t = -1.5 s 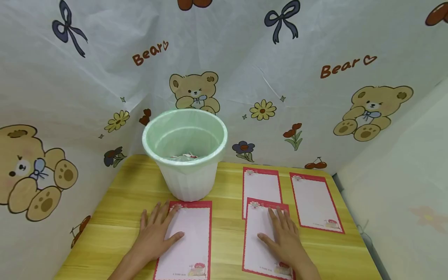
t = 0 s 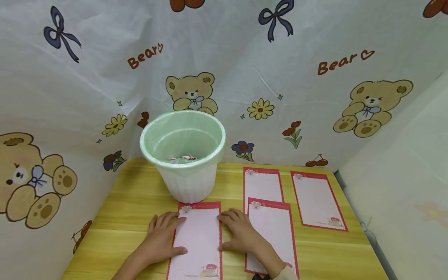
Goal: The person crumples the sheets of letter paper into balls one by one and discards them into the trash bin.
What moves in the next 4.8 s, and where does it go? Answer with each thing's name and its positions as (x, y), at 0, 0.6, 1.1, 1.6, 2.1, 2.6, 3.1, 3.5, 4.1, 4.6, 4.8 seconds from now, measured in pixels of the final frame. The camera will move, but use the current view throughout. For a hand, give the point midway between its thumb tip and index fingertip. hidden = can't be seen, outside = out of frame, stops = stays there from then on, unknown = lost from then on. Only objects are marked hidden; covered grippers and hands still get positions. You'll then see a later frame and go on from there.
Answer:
red-bordered pink letter paper: (197, 242) (203, 242) (203, 241) (203, 236) (204, 233) (214, 223) (221, 221) stops
left hand: (189, 236) (195, 237) (195, 238) (192, 238) (193, 230) (201, 214) (203, 209) (205, 211) (210, 207) (224, 208) (225, 206)
right hand: (220, 234) (223, 240) (223, 240) (223, 238) (227, 232) (238, 214) (245, 206) (244, 211) (248, 211) (233, 213) (232, 211)

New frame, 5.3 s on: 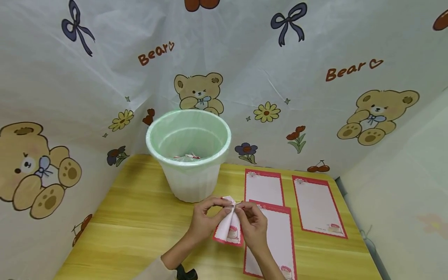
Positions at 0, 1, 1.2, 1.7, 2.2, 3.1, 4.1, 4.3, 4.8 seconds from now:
left hand: (233, 208) (231, 211) (229, 208) (231, 211) (234, 214) (233, 218) stops
right hand: (241, 209) (241, 210) (242, 209) (235, 212) (239, 219) (240, 221) (243, 220) stops

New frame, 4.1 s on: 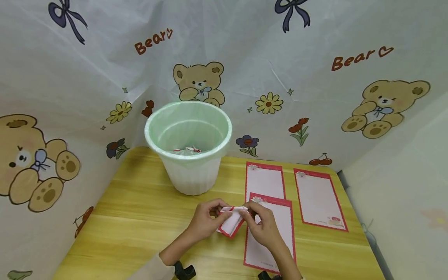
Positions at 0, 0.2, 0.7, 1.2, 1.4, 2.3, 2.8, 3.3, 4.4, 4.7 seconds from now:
red-bordered pink letter paper: (231, 220) (230, 220) (231, 222) (229, 219) (230, 219) (231, 210) (230, 203) (229, 205) (232, 209) (233, 210)
left hand: (234, 213) (232, 213) (232, 212) (228, 210) (231, 213) (234, 216) (227, 208) (226, 199) (232, 212) (231, 213)

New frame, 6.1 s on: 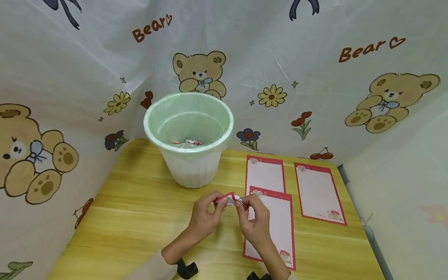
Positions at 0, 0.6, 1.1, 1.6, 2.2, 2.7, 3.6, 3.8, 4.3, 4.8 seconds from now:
red-bordered pink letter paper: (231, 199) (231, 198) (235, 200) (233, 206) (231, 205) (232, 204) (223, 202) (221, 203) (216, 204) (216, 205)
left hand: (229, 203) (228, 201) (229, 203) (231, 205) (232, 205) (236, 206) (228, 204) (224, 204) (219, 205) (219, 208)
right hand: (239, 205) (240, 204) (247, 205) (241, 210) (239, 209) (239, 209) (235, 205) (236, 201) (238, 173) (236, 133)

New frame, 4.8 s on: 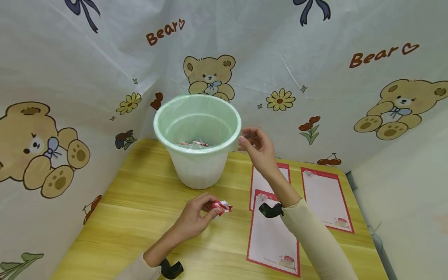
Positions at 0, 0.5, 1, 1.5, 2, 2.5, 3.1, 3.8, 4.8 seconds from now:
red-bordered pink letter paper: (222, 207) (219, 206) (217, 206) (214, 202) (205, 187) (195, 156) (186, 122) (192, 112) (209, 143)
left hand: (224, 210) (222, 209) (220, 207) (216, 204) (205, 190) (196, 159) (186, 124) (193, 114) (192, 113)
right hand: (244, 136) (240, 121) stops

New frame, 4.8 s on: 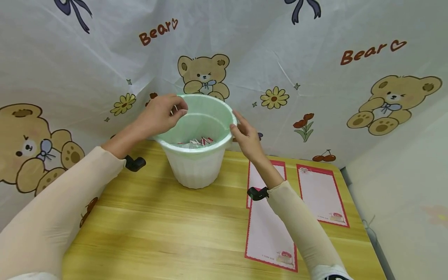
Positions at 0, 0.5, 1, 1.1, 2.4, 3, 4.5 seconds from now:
red-bordered pink letter paper: (272, 227) (272, 227) (272, 227) (272, 227) (272, 227) (271, 227) (243, 219)
red-bordered pink letter paper: (267, 180) (267, 180) (267, 180) (267, 180) (267, 180) (267, 179) (241, 173)
left hand: (187, 112) (184, 116) (173, 115) (169, 119) (194, 199) (218, 213) (231, 220)
right hand: (236, 118) (236, 118) (244, 124) (247, 127) (281, 195) (285, 227) (259, 222)

